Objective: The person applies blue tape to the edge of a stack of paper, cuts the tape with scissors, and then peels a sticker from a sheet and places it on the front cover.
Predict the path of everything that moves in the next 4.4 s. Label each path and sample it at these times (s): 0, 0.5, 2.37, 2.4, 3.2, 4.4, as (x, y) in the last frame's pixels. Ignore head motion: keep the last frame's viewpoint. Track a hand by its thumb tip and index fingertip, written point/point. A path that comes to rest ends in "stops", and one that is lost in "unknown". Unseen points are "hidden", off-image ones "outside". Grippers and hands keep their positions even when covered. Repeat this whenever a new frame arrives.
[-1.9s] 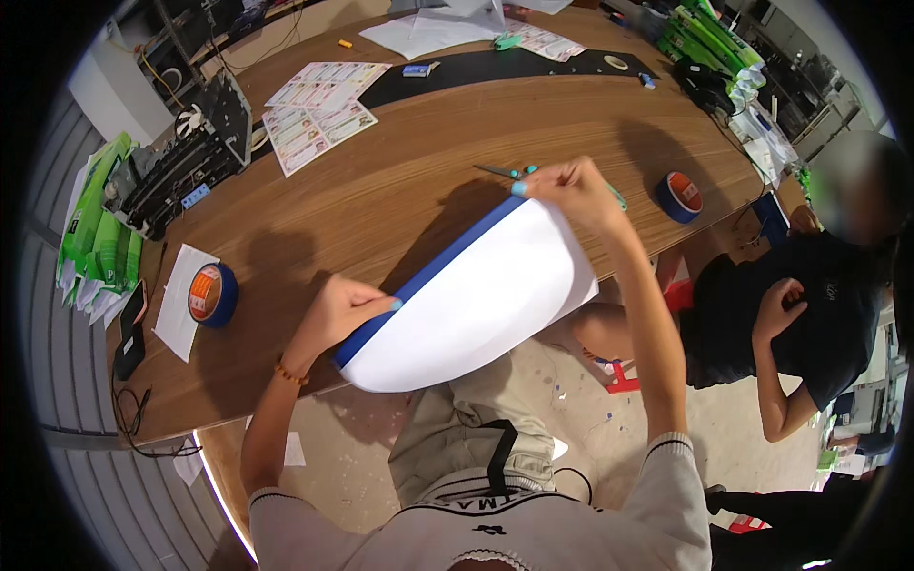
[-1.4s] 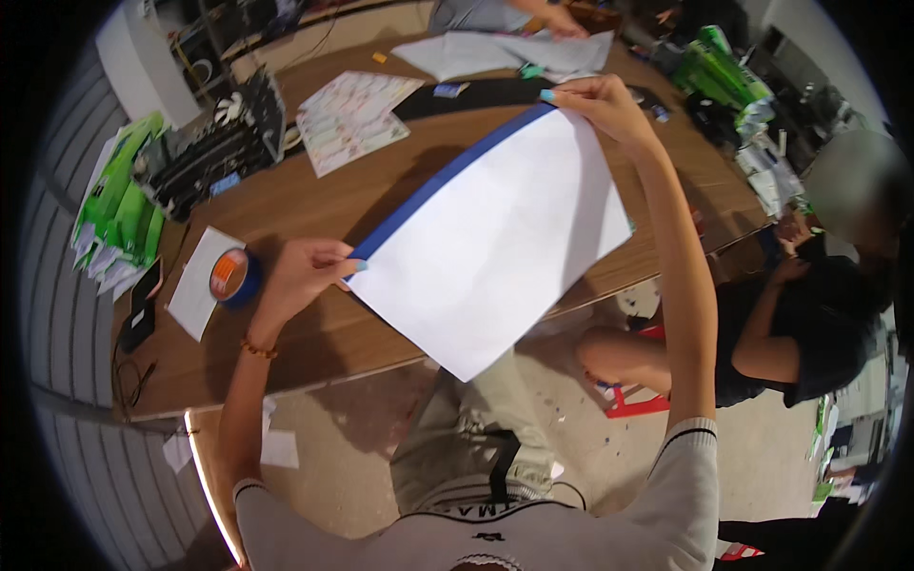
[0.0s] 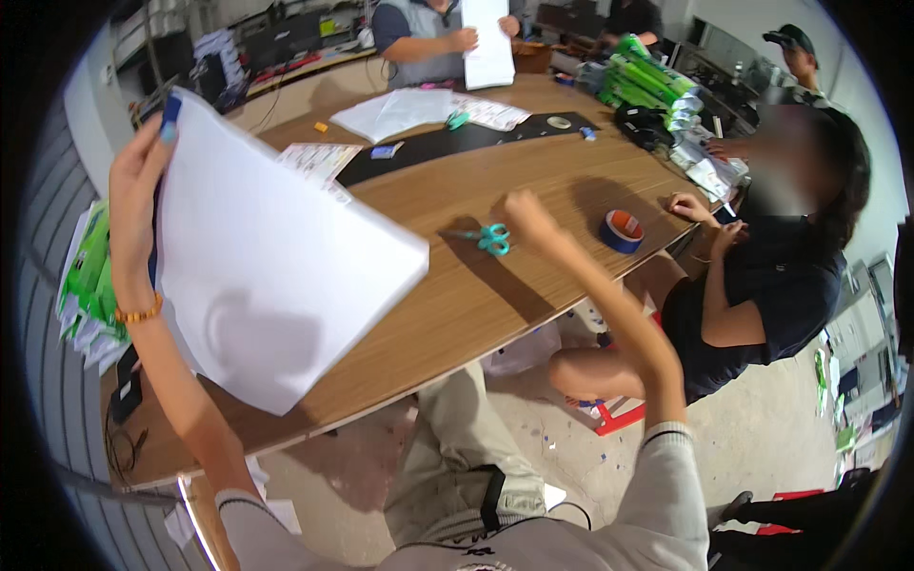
white paper booklet with blue taped spine: (278, 260) (358, 242) (400, 296) (400, 295) (310, 280) (361, 300)
teal-handled scissors: (484, 238) (476, 239) (503, 276) (505, 274) (513, 261) (461, 224)
left hand: (166, 135)/(175, 119) (297, 157)/(303, 157) (426, 220)/(431, 223) (426, 219)/(431, 223) (307, 162)/(312, 165) (335, 376)/(339, 378)
right hand: (497, 212)/(500, 213) (498, 247)/(499, 243) (490, 320)/(505, 296) (491, 316)/(505, 294) (537, 265)/(539, 253) (420, 203)/(420, 199)

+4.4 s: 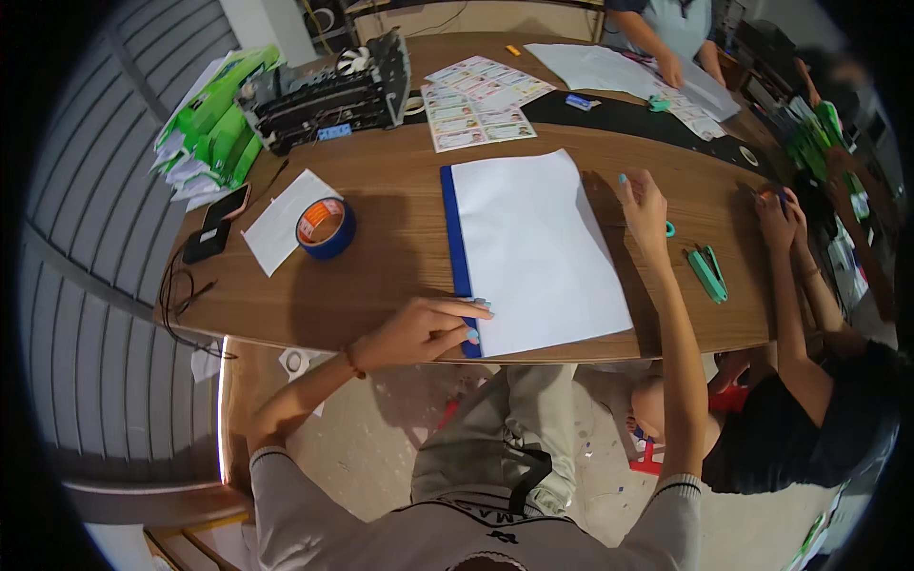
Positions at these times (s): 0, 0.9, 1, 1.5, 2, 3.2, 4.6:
white paper booklet with blue taped spine: (534, 251) (542, 253) (529, 252) (536, 272) stops
sticker label sheet with pink header: (490, 84) (490, 84) (490, 84) (490, 84) (488, 80) (578, 176) (553, 170)
yellow-bordered label sticker: hidden hidden hidden hidden hidden (616, 152) (582, 73)
left hand: (465, 313)/(468, 316) (469, 204)/(471, 172) (463, 206)/(465, 174) (472, 151)/(466, 123) (522, 113)/(509, 108) (596, 158)/(585, 129) (550, 130)/(570, 118)
right hand: (623, 179)/(622, 174) (569, 174)/(581, 154) (564, 177)/(575, 156) (570, 185)/(581, 163) (564, 193)/(579, 168) (620, 159)/(614, 145) (610, 139)/(619, 121)

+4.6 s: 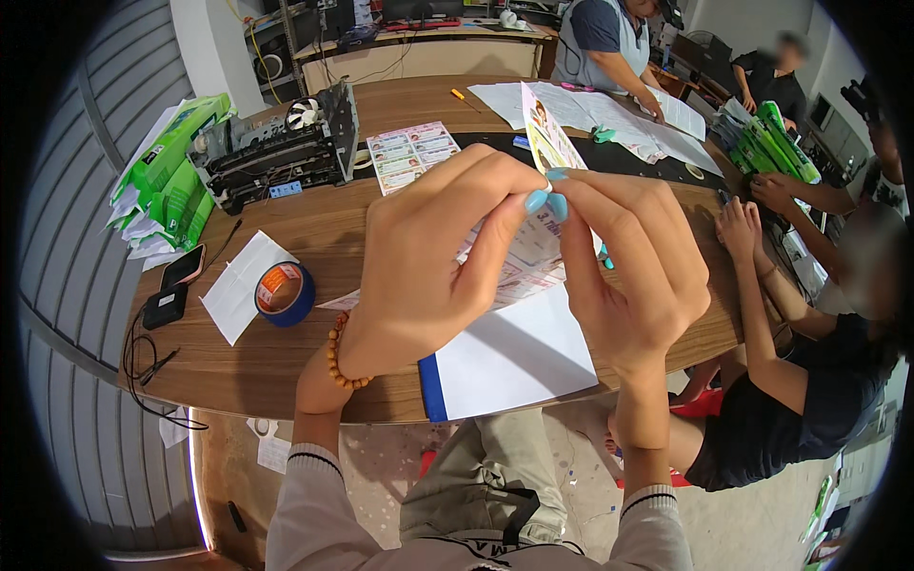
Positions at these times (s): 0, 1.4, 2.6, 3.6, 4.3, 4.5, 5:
sticker label sheet with pink header: (523, 246) (520, 291) (525, 301) (502, 306) (525, 309) (518, 282) (576, 254)
yellow-bordered label sticker: (544, 136) (549, 184) hidden hidden hidden (566, 171) (573, 210)
left hand: (513, 197)/(533, 184) (514, 200)/(528, 180) (525, 202)/(529, 188) (521, 206)/(525, 190) (530, 209)/(528, 200) (504, 185)/(509, 172) (491, 176)/(509, 172)
right hand: (572, 199)/(583, 184) (569, 215)/(575, 188) (579, 211)/(585, 192) (589, 207)/(577, 193) (575, 210)/(590, 188) (629, 193)/(621, 173) (647, 261)/(635, 226)

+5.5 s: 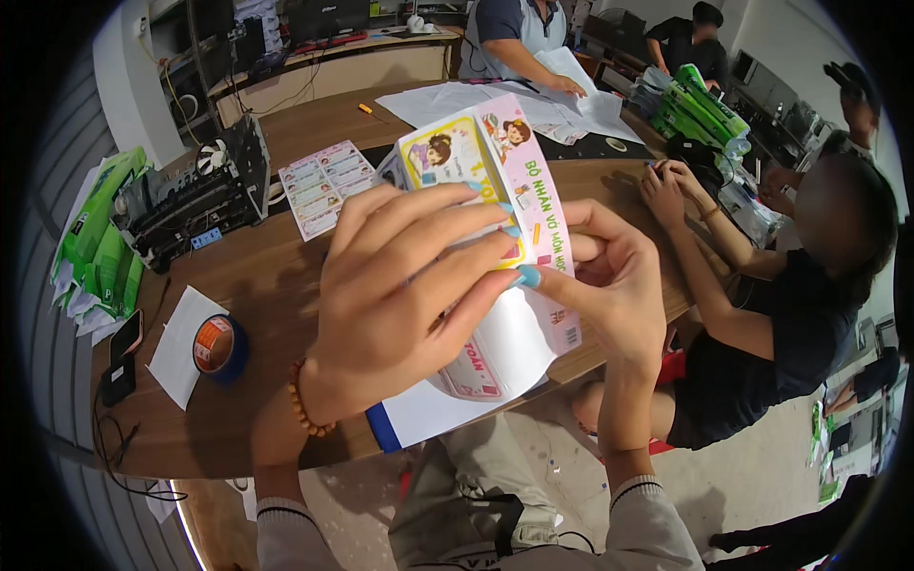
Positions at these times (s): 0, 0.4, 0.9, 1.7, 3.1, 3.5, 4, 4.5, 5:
sticker label sheet with pink header: (497, 271) (480, 304) (495, 271) (465, 313) (475, 317) (479, 321) (473, 318) (474, 309) (490, 285)
yellow-bordered label sticker: (460, 178) (477, 194) (465, 175) (491, 211) (500, 209) (491, 205) (495, 209) (481, 200) (397, 203)
left hand: (481, 276)/(501, 248) (479, 284)/(502, 255) (478, 260)/(495, 244) (469, 278)/(491, 258) (467, 251)/(483, 238) (478, 257)/(490, 241) (472, 265)/(478, 249) (461, 262)/(468, 242) (365, 187)/(388, 182)
right hand: (530, 278)/(531, 216) (536, 288)/(556, 201) (529, 279)/(523, 245) (514, 295)/(506, 264) (529, 269)/(523, 239) (520, 265)/(521, 244) (518, 275)/(522, 254) (512, 275)/(513, 243) (515, 282)/(509, 254)

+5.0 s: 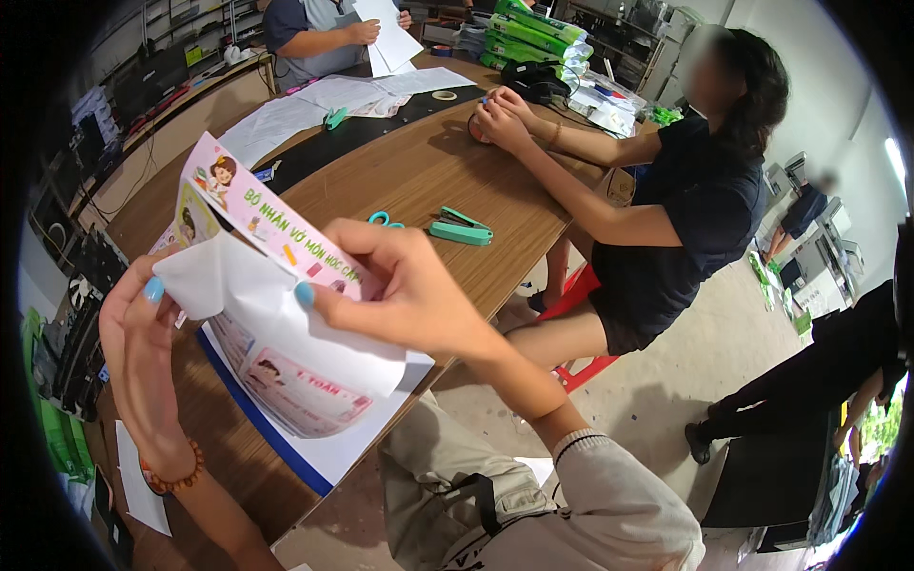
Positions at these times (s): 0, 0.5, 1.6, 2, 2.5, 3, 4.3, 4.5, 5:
sticker label sheet with pink header: (293, 314) (306, 319) (292, 323) (267, 292) (278, 141) (194, 277) stops
yellow-bordered label sticker: (193, 274) (165, 252) (156, 244) (119, 237) (124, 260) (263, 312) (232, 277) (245, 292) (263, 301)
left hand: (157, 278)/(182, 257) (112, 268)/(135, 256) (114, 250)/(125, 247) (88, 271)/(98, 257) (103, 308)/(117, 288) (209, 292)/(249, 291) (163, 283)/(174, 266) (124, 282)/(138, 265) (191, 324)/(165, 319)
right hand: (310, 302)/(301, 273) (330, 222)/(309, 213) (318, 243)/(306, 232) (321, 213)/(314, 205) (312, 152)/(316, 148) (233, 271)/(189, 231) (274, 268)/(285, 252) (272, 288)/(284, 278) (277, 296)/(283, 277)

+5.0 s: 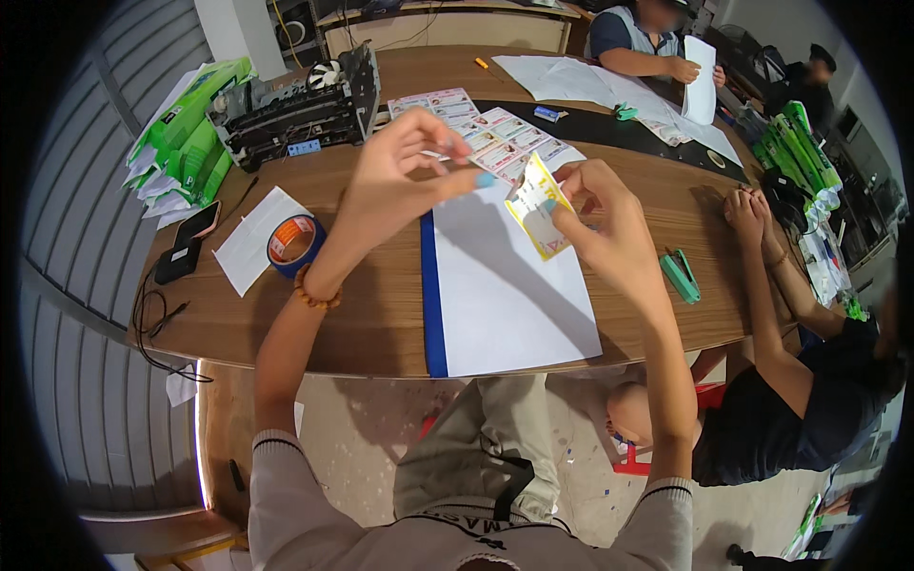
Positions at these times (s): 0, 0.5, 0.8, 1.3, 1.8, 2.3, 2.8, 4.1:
yellow-bordered label sticker: (541, 207) (488, 172) (479, 186) (498, 210) (492, 229) (494, 234) (491, 235) (491, 225)
left hand: (468, 174)/(448, 151) (453, 168)/(437, 157) (436, 185)/(428, 175) (459, 209)/(448, 204) (465, 226)/(442, 209) (468, 234)/(446, 211) (469, 237)/(450, 218) (472, 234)/(459, 198)
right hand: (558, 212)/(568, 203) (564, 180)/(563, 157) (551, 199)/(543, 185) (527, 207)/(530, 210) (525, 228)/(528, 230) (525, 230)/(529, 231) (522, 229)/(527, 229) (510, 242)/(531, 208)

